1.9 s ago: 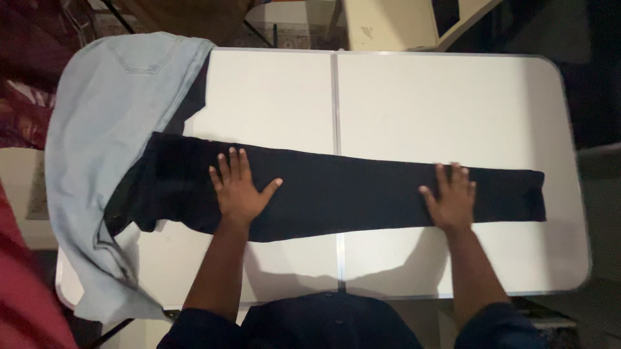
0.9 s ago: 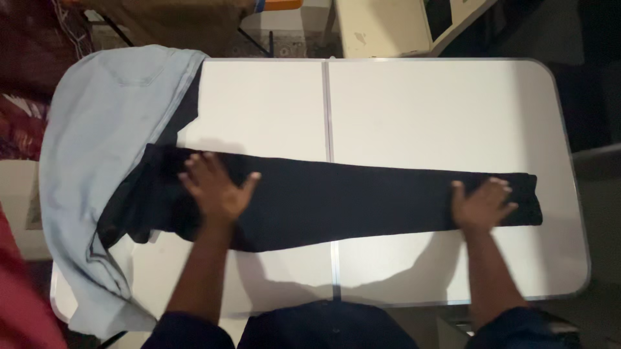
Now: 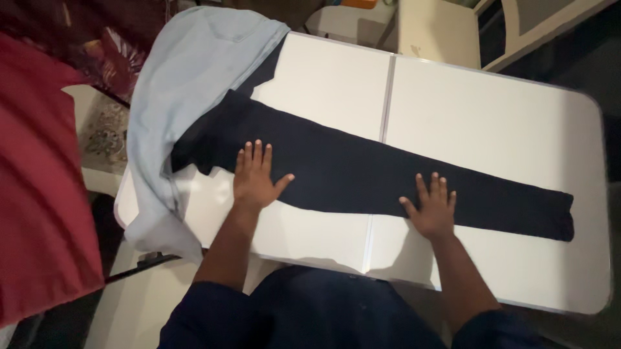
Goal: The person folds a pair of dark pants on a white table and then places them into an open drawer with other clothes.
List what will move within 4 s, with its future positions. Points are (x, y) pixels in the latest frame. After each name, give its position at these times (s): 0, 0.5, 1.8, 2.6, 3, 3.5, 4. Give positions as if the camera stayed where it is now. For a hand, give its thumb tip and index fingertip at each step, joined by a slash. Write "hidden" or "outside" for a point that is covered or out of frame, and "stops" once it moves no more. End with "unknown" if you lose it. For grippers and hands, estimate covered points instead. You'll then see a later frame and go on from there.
dark navy pants: (359, 174) (359, 174) (347, 173) (367, 154) (374, 153) (376, 162) (382, 153)
left hand: (293, 175)/(267, 143) (300, 217)/(279, 172) (356, 216)/(332, 190) (311, 138)/(271, 119) (320, 120)/(283, 98) (320, 146)/(303, 137) (344, 125)/(332, 112)
right hand: (402, 200)/(421, 176) (389, 211)/(414, 190) (518, 220)/(553, 210) (512, 224)/(548, 227) (507, 243)/(534, 250) (485, 215)/(493, 214) (487, 250)/(494, 253)

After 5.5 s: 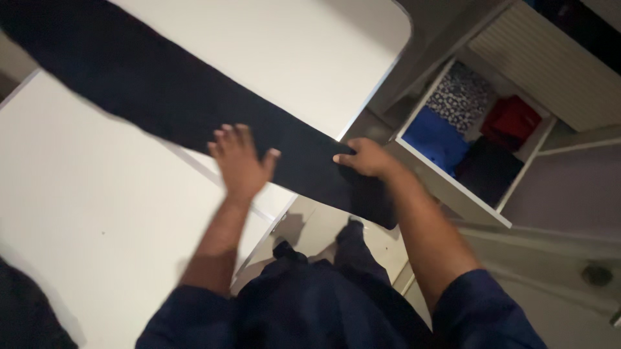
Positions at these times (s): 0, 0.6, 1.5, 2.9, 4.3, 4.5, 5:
dark navy pants: (184, 102) (213, 107) (210, 111) stops
left hand: (275, 149)/(242, 124) (320, 175)/(304, 153) (328, 184)/(321, 182) (306, 182)/(308, 191) (290, 165)/(286, 173) (291, 171)/(276, 176) (310, 180)/(287, 165)
right hand: (336, 160)/(344, 155) (359, 175)/(359, 162) (335, 151)/(328, 149) (326, 158)/(334, 155) (302, 140)/(308, 124) (305, 139)/(308, 128) (309, 178)/(290, 161)

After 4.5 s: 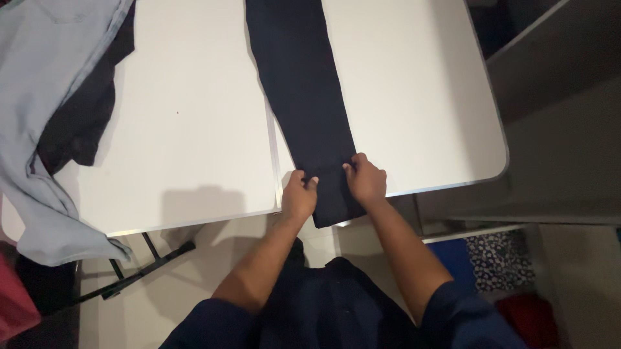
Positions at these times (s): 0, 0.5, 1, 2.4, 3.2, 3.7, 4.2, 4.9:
dark navy pants: (301, 82) (300, 85) (303, 84) (298, 67) (307, 69) (313, 83) (339, 98) (338, 116)
left hand: (316, 178)/(302, 171) (323, 196)/(317, 171) (307, 207)/(316, 177) (311, 157)/(303, 166) (324, 189)/(316, 155) (315, 197)/(315, 163) (326, 173)/(314, 174) (329, 175)/(310, 171)
right hand: (346, 165)/(355, 160) (324, 193)/(322, 169) (352, 214)/(343, 171) (341, 146)/(349, 147) (346, 192)/(343, 146) (361, 177)/(355, 159) (372, 166)/(369, 162) (376, 180)/(385, 158)

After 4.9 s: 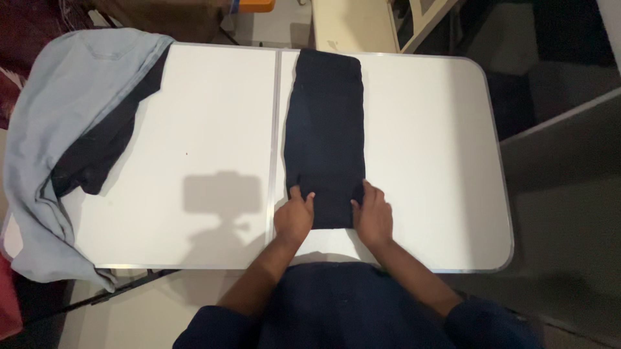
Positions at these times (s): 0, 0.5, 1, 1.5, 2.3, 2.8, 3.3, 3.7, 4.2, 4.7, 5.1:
dark navy pants: (325, 141) (329, 142) (332, 137) (337, 154) (335, 158) (333, 156) (332, 155) (334, 156) (332, 159) (343, 169) (347, 177)
left hand: (312, 193)/(296, 189) (288, 201)/(314, 184) (317, 209)/(316, 182) (319, 184)/(304, 198) (314, 181)/(302, 199) (306, 197)/(300, 207) (301, 187)/(296, 194) (303, 192)/(294, 180) (286, 193)/(309, 178) (294, 193)/(301, 177) (302, 168)/(305, 176)
right hand: (355, 202)/(365, 182) (357, 235)/(346, 185) (363, 197)/(362, 185) (362, 185)/(373, 186) (365, 188)/(377, 188) (356, 196)/(370, 194) (360, 201)/(365, 197) (359, 206)/(380, 181) (365, 221)/(357, 176) (380, 186)/(371, 173) (369, 191)/(375, 175)

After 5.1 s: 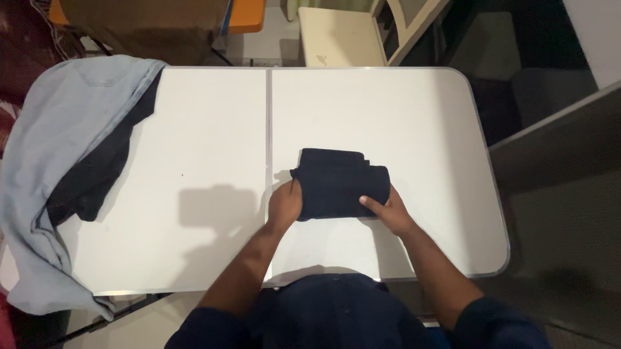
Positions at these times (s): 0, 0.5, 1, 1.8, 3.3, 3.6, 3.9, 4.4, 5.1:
dark navy pants: (340, 186) (340, 182) (341, 183) (336, 197) (337, 220) (342, 227) (352, 216) (334, 177) (343, 192)
left hand: (295, 180)/(298, 188) (315, 181)/(300, 178) (314, 176)/(299, 170) (315, 177)/(300, 173) (334, 204)/(338, 196) (348, 210)/(344, 202) (345, 228)/(333, 206) (316, 189)/(327, 174) (333, 202)/(302, 170)
right hand: (362, 198)/(367, 182) (365, 179)/(372, 173) (367, 174)/(372, 176) (350, 202)/(357, 180) (348, 200)/(367, 160) (347, 192)/(353, 189) (364, 176)/(369, 183) (371, 202)/(370, 182) (345, 200)/(349, 162)

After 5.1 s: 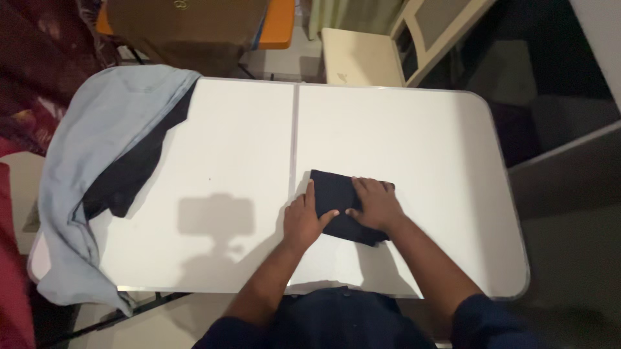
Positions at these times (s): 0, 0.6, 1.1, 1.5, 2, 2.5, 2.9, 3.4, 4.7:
dark navy pants: (347, 206) (345, 221) (323, 226) (352, 272) outside outside outside outside outside
left hand: (337, 214)/(308, 182) (325, 209)/(310, 221) (310, 214)/(312, 206) (340, 269)/(346, 248) outside outside outside outside outside
right hand: (349, 214)/(355, 176) (350, 221)/(353, 211) (337, 229)/(337, 224) (364, 280)/(370, 273) outside outside outside outside outside

